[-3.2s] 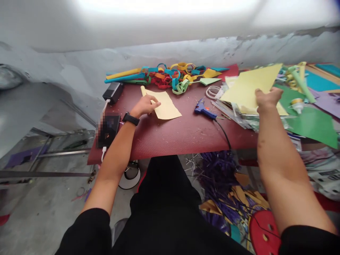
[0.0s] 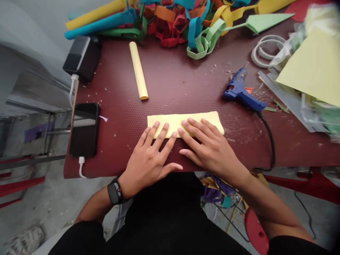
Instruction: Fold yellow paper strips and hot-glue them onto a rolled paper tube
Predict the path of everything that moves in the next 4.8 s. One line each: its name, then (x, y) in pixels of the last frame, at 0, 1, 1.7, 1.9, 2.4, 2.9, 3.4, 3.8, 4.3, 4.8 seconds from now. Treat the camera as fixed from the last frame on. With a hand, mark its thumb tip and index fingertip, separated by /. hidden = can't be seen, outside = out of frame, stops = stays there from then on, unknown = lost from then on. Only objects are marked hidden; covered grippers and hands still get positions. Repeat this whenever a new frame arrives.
left hand: (183, 168)/(176, 133) (184, 171)/(176, 133) (160, 161)/(153, 135) (161, 161)/(155, 135) (159, 159)/(156, 136) (154, 156)/(151, 138) (154, 155)/(154, 138) (154, 156)/(152, 141) (153, 150)/(148, 147) (162, 141)/(164, 130)
right hand: (180, 149)/(178, 131) (180, 151)/(175, 132) (179, 147)/(178, 131) (174, 151)/(170, 133) (175, 151)/(171, 137) (216, 142)/(210, 136) (199, 140)/(194, 125) (171, 148)/(167, 138) (217, 141)/(215, 139) (218, 144)/(215, 142)

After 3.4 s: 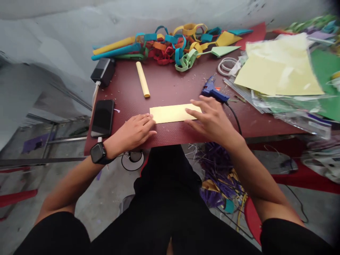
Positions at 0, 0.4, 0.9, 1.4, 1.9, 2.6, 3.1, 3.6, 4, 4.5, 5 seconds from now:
left hand: (155, 134)/(155, 124) (156, 134)/(154, 127) (155, 129)/(151, 131) (161, 124)/(163, 118) (157, 118)/(156, 120) (159, 119)/(164, 116) (170, 138)/(167, 118) (171, 138)/(167, 118) (171, 139)/(167, 118) (171, 136)/(166, 117) (168, 128)/(163, 118)
right hand: (187, 120)/(183, 111) (168, 129)/(165, 124) (200, 122)/(201, 124) (201, 123)/(201, 125) (184, 121)/(180, 117) (182, 110)/(172, 106) (174, 121)/(168, 113) (171, 127)/(170, 115) (171, 128)/(169, 115) (171, 128)/(168, 117) (176, 124)/(172, 119)

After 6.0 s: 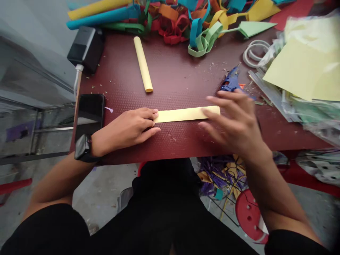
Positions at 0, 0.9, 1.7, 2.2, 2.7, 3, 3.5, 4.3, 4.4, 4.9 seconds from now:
left hand: (158, 130)/(155, 129) (161, 125)/(152, 127) (171, 118)/(165, 117) (174, 128)/(175, 126) (170, 118)/(169, 120) (168, 116)/(169, 118) (169, 117)/(170, 117) (181, 150)/(172, 120) (182, 155)/(173, 122) (183, 160)/(174, 124)
right hand: (200, 124)/(196, 115) (217, 121)/(219, 122) (186, 120)/(182, 115) (187, 118)/(182, 116) (188, 116)/(183, 117) (187, 112)/(187, 117) (190, 113)/(183, 112) (182, 130)/(179, 116) (182, 131)/(179, 118) (181, 135)/(180, 117)

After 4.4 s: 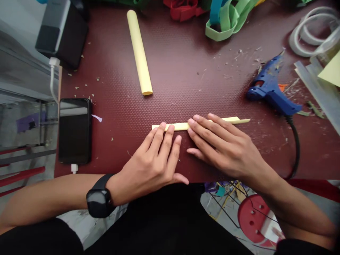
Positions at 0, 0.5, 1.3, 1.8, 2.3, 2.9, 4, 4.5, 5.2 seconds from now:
left hand: (187, 178)/(177, 136) (188, 186)/(179, 139) (187, 183)/(178, 139) (190, 179)/(178, 133) (185, 164)/(179, 129) (172, 153)/(162, 133) (191, 159)/(190, 127) (192, 157)/(194, 127) (194, 151)/(199, 126)
right hand: (188, 148)/(185, 131) (186, 153)/(187, 131) (188, 149)/(186, 131) (186, 150)/(184, 131) (189, 146)/(190, 128) (221, 139)/(227, 120) (221, 118)/(220, 123) (220, 115)/(218, 120) (211, 119)/(217, 119)

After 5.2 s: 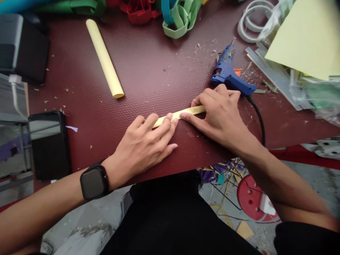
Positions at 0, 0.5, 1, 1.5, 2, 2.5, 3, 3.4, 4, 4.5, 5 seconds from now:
small yellow paper piece: (174, 116) (171, 117) (170, 119) (169, 117) (164, 121) (164, 122) (169, 116) (154, 120) (153, 59) (171, 28) (190, 28)
left hand: (173, 143)/(174, 119) (181, 141)/(180, 120) (181, 138)/(186, 117) (183, 138)/(185, 117) (145, 149)/(146, 129) (142, 153)/(139, 133) (139, 132)/(134, 135) (137, 123)/(136, 124) (125, 75)/(124, 83) (126, 67)/(119, 80) (168, 103)/(149, 100)
right hand: (183, 110)/(191, 110) (196, 103)/(200, 106) (193, 110)/(199, 100) (216, 101)/(206, 93) (185, 131)/(184, 116) (151, 146)/(149, 123) (207, 114)/(205, 103) (158, 120)/(155, 112) (180, 49)/(185, 58) unknown

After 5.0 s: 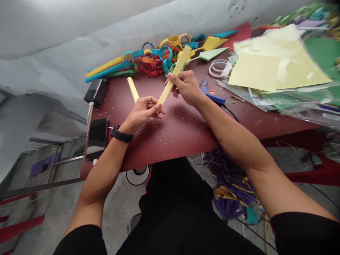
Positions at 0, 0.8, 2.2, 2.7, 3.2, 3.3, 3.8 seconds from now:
small yellow paper piece: (174, 76) (159, 93) (157, 94) (157, 98) (156, 96) (156, 95) (158, 94)
left hand: (168, 104)/(159, 107) (161, 97)/(159, 103) (156, 96)/(146, 97) (156, 105)/(142, 105) (156, 102)/(149, 91) (156, 102)/(150, 92) (156, 98)/(150, 103)
right hand: (168, 70)/(170, 86) (155, 103)/(160, 100) (159, 96)/(167, 91) (162, 98)/(170, 93) (164, 95)/(171, 91) (164, 95)/(171, 87) (164, 95)/(173, 79)

